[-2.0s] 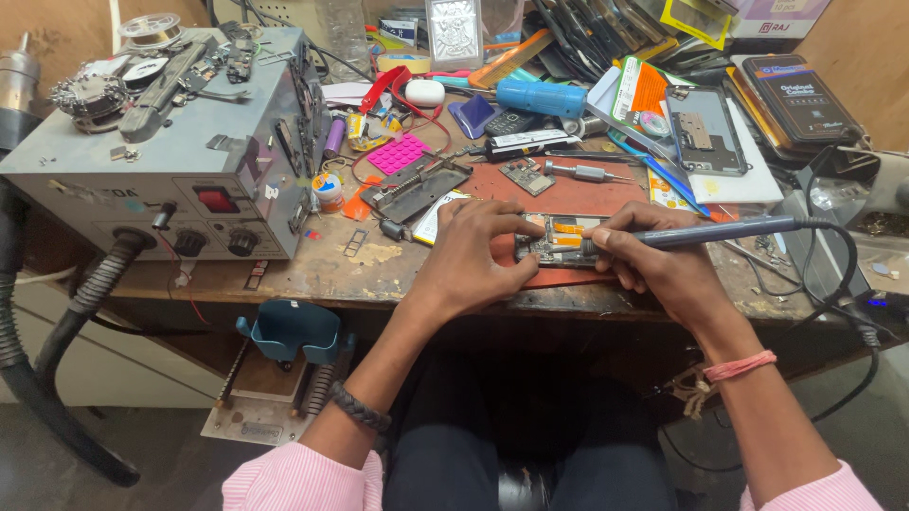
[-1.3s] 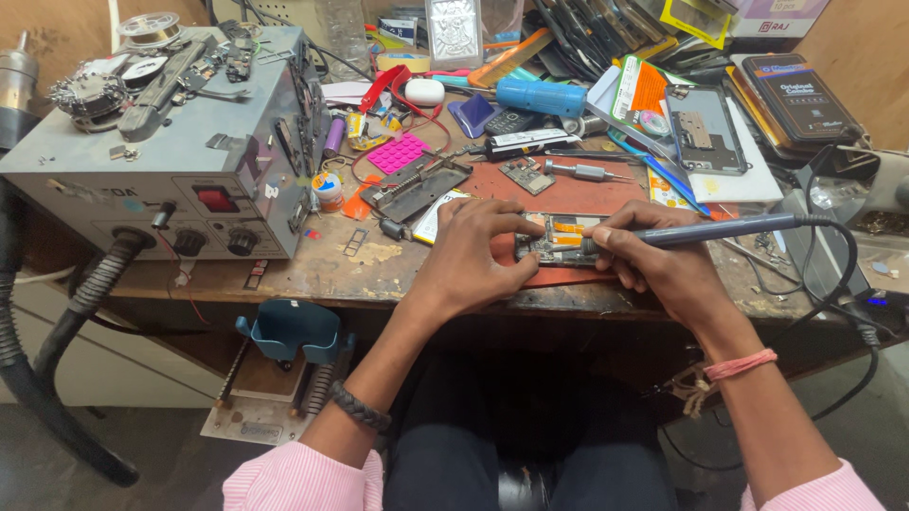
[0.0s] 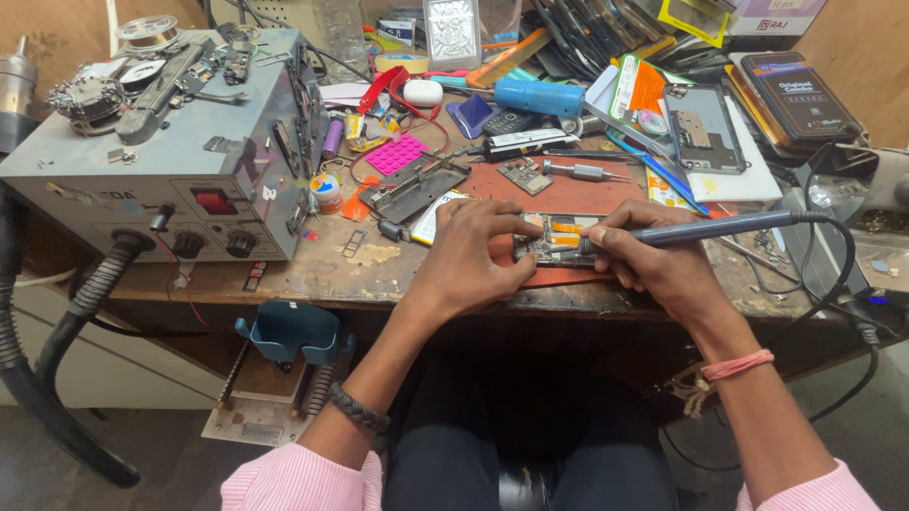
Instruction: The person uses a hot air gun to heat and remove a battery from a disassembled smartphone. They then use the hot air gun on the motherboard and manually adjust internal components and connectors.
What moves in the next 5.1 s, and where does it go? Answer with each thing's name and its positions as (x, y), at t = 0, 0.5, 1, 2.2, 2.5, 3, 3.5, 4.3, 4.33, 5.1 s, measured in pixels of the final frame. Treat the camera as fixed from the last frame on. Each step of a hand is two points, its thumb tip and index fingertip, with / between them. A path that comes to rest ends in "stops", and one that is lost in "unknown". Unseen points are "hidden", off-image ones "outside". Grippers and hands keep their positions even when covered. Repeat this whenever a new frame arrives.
blue-gray soldering iron: (686, 233) (687, 233) (720, 227) (694, 242) (688, 240) (672, 241) stops
right hand: (597, 233)/(593, 240) (601, 230)/(596, 238) (641, 204)/(627, 210) (596, 246)/(596, 239) (596, 240)/(596, 236) (583, 244)/(582, 235) (580, 247)/(575, 239) stops

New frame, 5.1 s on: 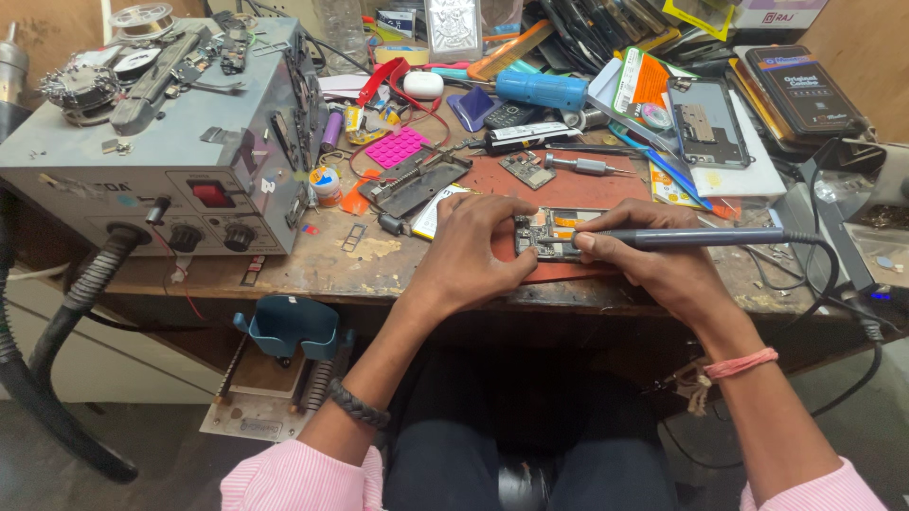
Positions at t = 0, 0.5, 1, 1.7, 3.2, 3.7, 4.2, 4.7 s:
blue-gray soldering iron: (677, 237) (679, 237) (679, 237) (680, 237) (679, 238) (682, 238) (687, 236) (716, 237)
left hand: (530, 253)/(527, 214) (530, 253)/(527, 211) (532, 253)/(529, 209) (532, 253)/(529, 211) (531, 254)/(530, 215) (532, 254)/(529, 214) (532, 254)/(525, 177) (528, 254)/(526, 179)
right hand: (586, 244)/(582, 233) (587, 243)/(583, 233) (587, 242)/(583, 233) (587, 243)/(585, 234) (586, 243)/(583, 234) (593, 242)/(590, 232) (594, 238)/(592, 229) (621, 226)/(617, 217)

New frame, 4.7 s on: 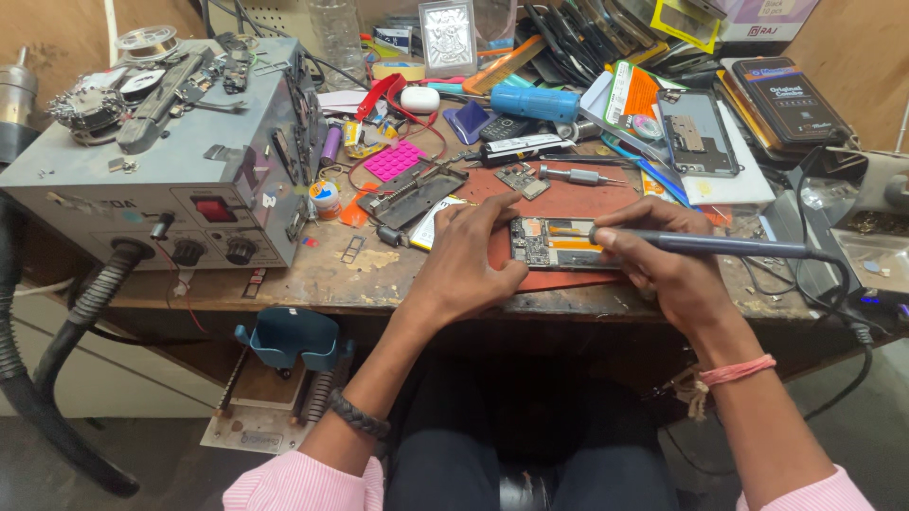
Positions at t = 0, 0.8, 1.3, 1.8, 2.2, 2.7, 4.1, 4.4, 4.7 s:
blue-gray soldering iron: (696, 244) outside outside outside outside outside stops
opened smartphone with orange flex cables: (571, 243) (584, 243) (584, 246) (581, 243) (581, 244) (583, 244) (567, 214) (573, 236) (568, 248)
left hand: (517, 264)/(513, 191) (512, 255)/(513, 201) (510, 256)/(514, 207) (508, 257)/(510, 206) (509, 257)/(511, 208) (512, 257)/(514, 206) (538, 198)/(540, 201) (531, 194)/(540, 200) (538, 202)/(541, 211)
right hand: (605, 235)/(602, 226) outside outside outside (895, 190)/outside (852, 252)/outside (540, 237)/(582, 204) (602, 190)/(569, 190) (589, 202)/(563, 197)

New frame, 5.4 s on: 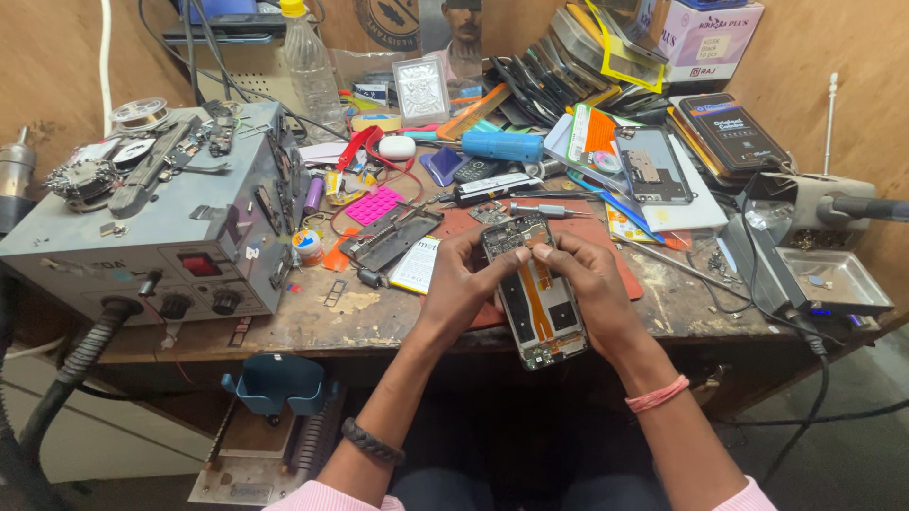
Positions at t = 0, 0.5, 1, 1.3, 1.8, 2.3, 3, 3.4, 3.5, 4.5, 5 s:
left hand: (525, 250)/(526, 245) (521, 251)/(522, 251) (508, 242)/(521, 244) (511, 243)/(521, 245) (513, 243)/(524, 244) (518, 247)/(530, 242) (517, 245)/(526, 237) (517, 247)/(525, 241) (515, 244)/(525, 247) (526, 254)/(526, 242) (520, 255)/(524, 243)

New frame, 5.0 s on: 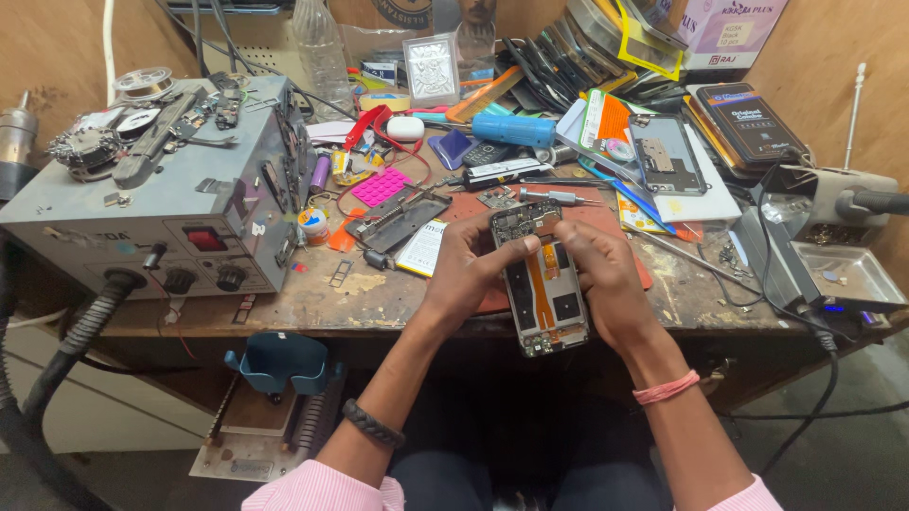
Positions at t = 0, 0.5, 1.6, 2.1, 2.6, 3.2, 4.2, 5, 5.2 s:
left hand: (534, 241)/(537, 229) (540, 250)/(543, 231) (516, 227)/(531, 245) (521, 228)/(534, 246) (512, 223)/(529, 254) (510, 214)/(532, 236) (531, 245)/(530, 231) stops
right hand: (566, 232)/(536, 238) (560, 238)/(542, 235) (540, 251)/(537, 244) (563, 235)/(545, 242) (570, 229)/(551, 243) stops

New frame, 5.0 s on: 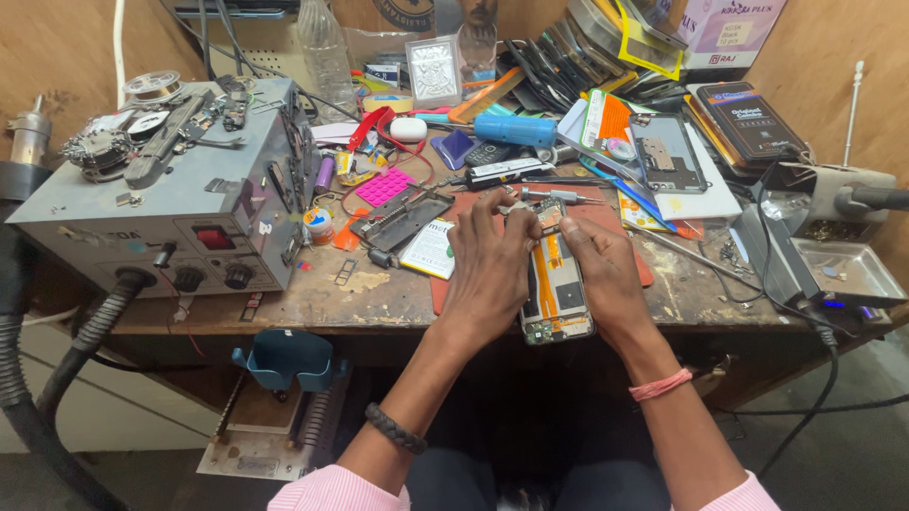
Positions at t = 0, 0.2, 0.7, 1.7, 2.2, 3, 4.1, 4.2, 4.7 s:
left hand: (530, 244)/(533, 226) (531, 241)/(534, 224) (528, 242)/(532, 226) (532, 243)/(537, 226) (525, 257)/(529, 230) (521, 251)/(514, 203) (554, 245)/(539, 232) (555, 243)/(541, 232) (561, 225)/(550, 218)
right hand: (568, 224)/(544, 241) (572, 223)/(544, 234) (568, 224)/(542, 239) (573, 224)/(545, 234) (565, 226)/(539, 237) (573, 220)/(544, 234) (577, 218)/(546, 237) (578, 217)/(549, 235) (585, 215)/(555, 227)

